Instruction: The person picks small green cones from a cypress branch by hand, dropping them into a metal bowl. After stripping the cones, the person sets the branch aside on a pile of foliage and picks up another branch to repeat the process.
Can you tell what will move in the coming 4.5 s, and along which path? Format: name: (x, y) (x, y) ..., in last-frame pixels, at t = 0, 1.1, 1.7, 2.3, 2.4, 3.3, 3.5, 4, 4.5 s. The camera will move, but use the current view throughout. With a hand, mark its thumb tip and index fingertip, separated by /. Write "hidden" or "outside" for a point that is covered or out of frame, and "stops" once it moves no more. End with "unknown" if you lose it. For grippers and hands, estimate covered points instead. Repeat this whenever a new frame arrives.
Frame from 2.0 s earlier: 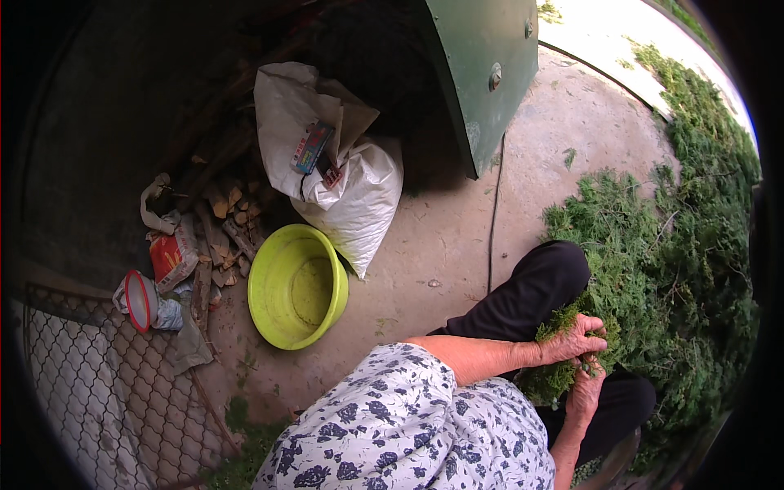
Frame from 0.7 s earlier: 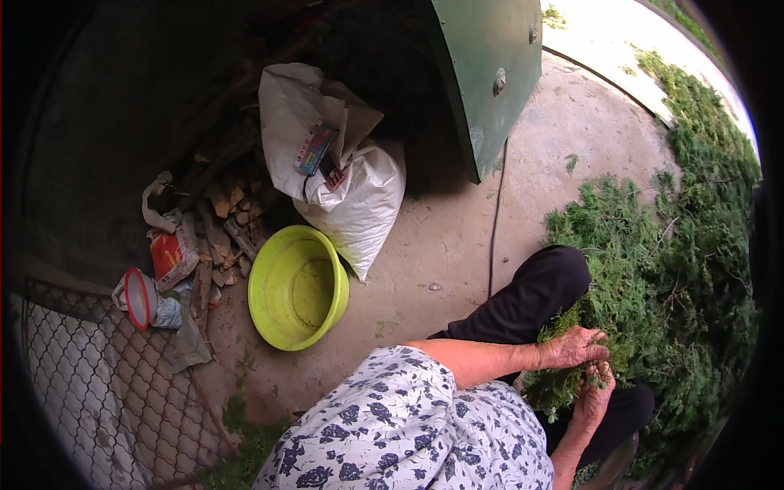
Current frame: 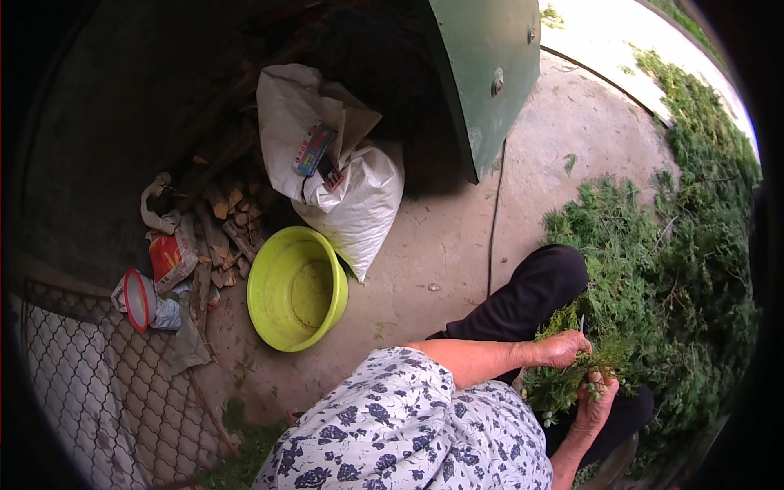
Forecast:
green cypress branch: (578, 365) (581, 365) (583, 360) (587, 361) (587, 359) (582, 346) stops
left hand: (582, 353)/(594, 346) (583, 368)/(578, 359) (582, 363)/(590, 355) (581, 368)/(588, 359) (581, 363)/(589, 352) (592, 363)/(601, 353) (593, 359)/(597, 348) (594, 363)/(596, 351) (589, 369)/(593, 358)
right hand: (595, 371)/(598, 369) (603, 365)/(602, 359) (626, 370)/(626, 365) (635, 374)/(634, 369) (631, 373)/(632, 368) (599, 366)/(594, 366) stops

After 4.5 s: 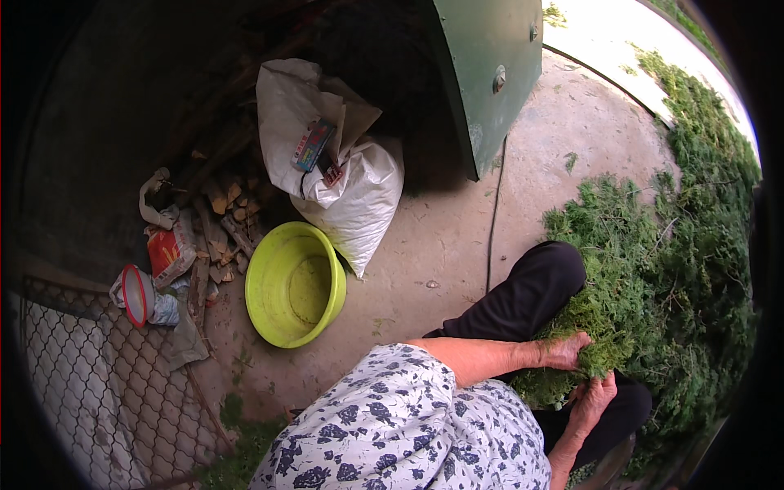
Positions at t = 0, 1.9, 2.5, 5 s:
left hand: (587, 369)/(591, 358) (591, 360)/(597, 349) (593, 359)/(597, 338) (593, 353)/(600, 336)
right hand: (597, 366)/(595, 364) (603, 362)/(602, 356) (665, 430)/(666, 423) (583, 360)/(589, 347)

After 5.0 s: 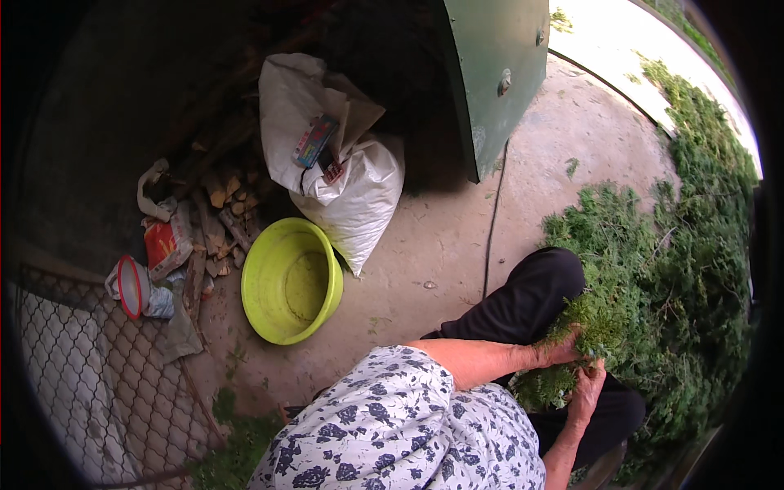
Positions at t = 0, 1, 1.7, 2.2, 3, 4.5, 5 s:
green cypress branch: (576, 345) (588, 338) (627, 342) (682, 336) (656, 347) (667, 294) (674, 279)
left hand: (588, 360)/(595, 342) (614, 315)/(620, 289) (608, 264)/(612, 258) (613, 263)/(617, 259) (617, 265)/(621, 260) (688, 264)/(687, 266) (691, 272)/(687, 281)
right hand: (577, 366)/(584, 353) (598, 357)/(603, 353) (633, 372)/(643, 363) (670, 385)/(670, 372) (666, 376)/(669, 350) (658, 311)/(655, 313) (701, 298)/(706, 289)

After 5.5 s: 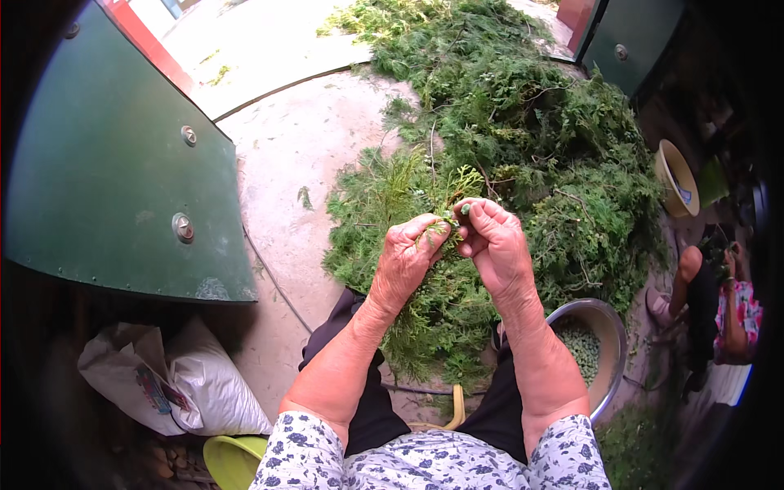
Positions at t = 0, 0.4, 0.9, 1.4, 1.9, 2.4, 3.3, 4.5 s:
left hand: (449, 226)/(449, 226) (451, 238)/(448, 234) (440, 217)/(442, 225) (400, 194)/(414, 204) (442, 214)/(441, 227) (428, 214)/(426, 217) (429, 223)/(431, 209) (435, 224)/(432, 215)
right hand: (469, 209)/(457, 208) (460, 218)/(449, 207) (466, 205)/(458, 199) (430, 266)/(430, 243) (449, 227)/(450, 222) (506, 192)/(500, 190) (468, 213)/(460, 213) (497, 198)/(490, 199)

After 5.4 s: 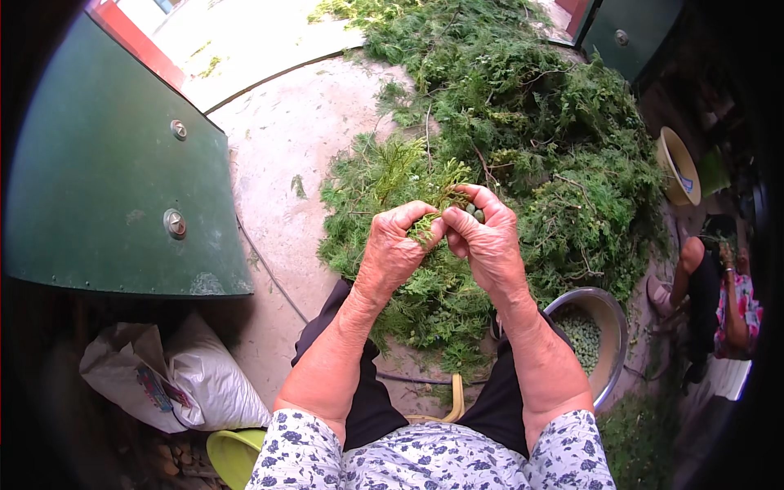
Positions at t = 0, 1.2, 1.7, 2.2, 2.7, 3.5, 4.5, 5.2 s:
green cypress branch: (425, 227) (426, 226) (424, 230) (425, 222) (428, 231) (433, 241) (438, 249) (430, 241)
left hand: (443, 222)/(436, 216) (426, 218)/(424, 202) (382, 185)/(385, 189) (370, 184)/(377, 181) (394, 189)/(393, 185) (439, 214)/(430, 199) (448, 228)/(443, 222) (392, 193)/(388, 205)
right hand: (451, 207)/(451, 191) (454, 207)/(450, 215) (605, 276)/(604, 266) (613, 337)/(614, 332) (464, 226)/(463, 228) (443, 230)/(442, 220) (460, 212)/(453, 207) (607, 325)/(612, 312)

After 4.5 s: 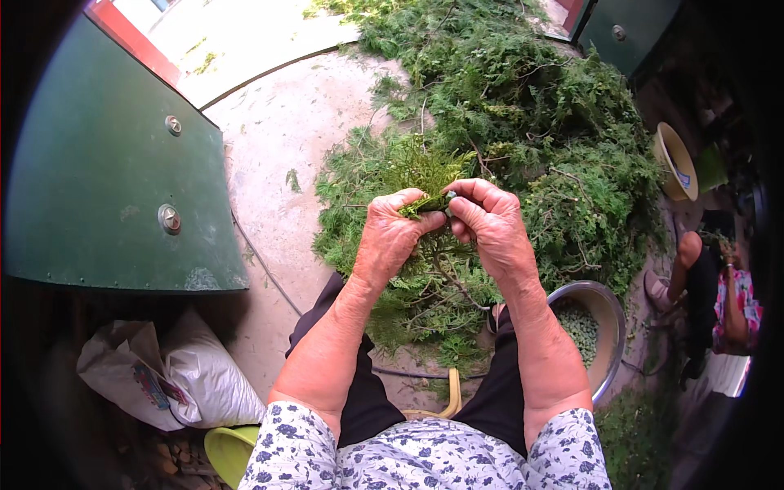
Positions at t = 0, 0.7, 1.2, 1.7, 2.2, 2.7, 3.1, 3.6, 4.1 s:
green cypress branch: (431, 239) (423, 231) (422, 215) (489, 165) (463, 152) (489, 158) (474, 148) (450, 158) (380, 154)
left hand: (441, 218)/(437, 212) (384, 183)/(380, 195) (373, 165)/(364, 177) (352, 171)/(353, 164) (391, 195)/(405, 168) (396, 188)/(406, 186) (422, 200)/(424, 191) (447, 213)/(440, 193) (419, 193)/(401, 182)
right hand: (453, 201)/(446, 196) (604, 317)/(610, 305) (497, 261)/(505, 251) (524, 221)/(520, 233) (510, 216)/(499, 228) (501, 219)/(481, 228) (494, 215)/(468, 228) (472, 223)/(442, 240) (494, 232)/(477, 221)

